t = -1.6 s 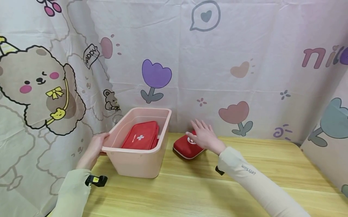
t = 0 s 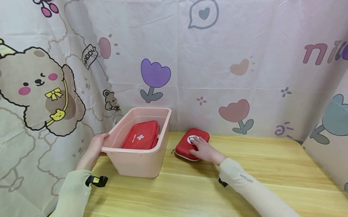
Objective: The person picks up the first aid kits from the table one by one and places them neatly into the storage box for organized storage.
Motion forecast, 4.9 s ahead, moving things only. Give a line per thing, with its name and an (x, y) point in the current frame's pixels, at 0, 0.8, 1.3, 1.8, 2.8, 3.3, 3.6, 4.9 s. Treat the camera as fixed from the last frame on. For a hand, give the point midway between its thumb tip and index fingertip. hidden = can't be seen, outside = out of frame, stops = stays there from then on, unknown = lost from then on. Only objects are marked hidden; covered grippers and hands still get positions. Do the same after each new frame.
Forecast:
red hard-shell first aid case with round white emblem: (192, 144) (194, 147) (195, 147) (194, 148) (194, 148) (196, 144) (198, 142) (194, 129)
right hand: (187, 146) (194, 146) (197, 142) (194, 144) (193, 144) (199, 139) (201, 137) (199, 122)

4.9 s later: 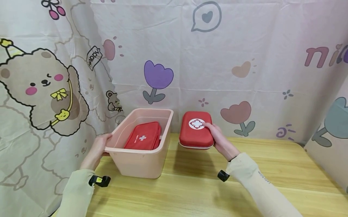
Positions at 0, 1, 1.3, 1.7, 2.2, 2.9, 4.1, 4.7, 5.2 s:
red hard-shell first aid case with round white emblem: (196, 130) (198, 120) (197, 118) (195, 117) (188, 116) (175, 118) (159, 117) (153, 116) (148, 117)
right hand: (201, 123) (202, 114) (202, 112) (199, 111) (193, 111) (181, 112) (164, 110) (158, 109) (154, 110)

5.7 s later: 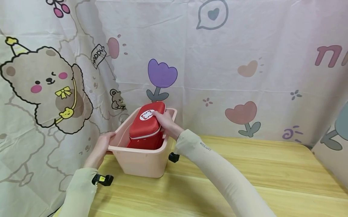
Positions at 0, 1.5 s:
red hard-shell first aid case with round white emblem: (147, 121) (144, 134)
right hand: (152, 112) (143, 121)

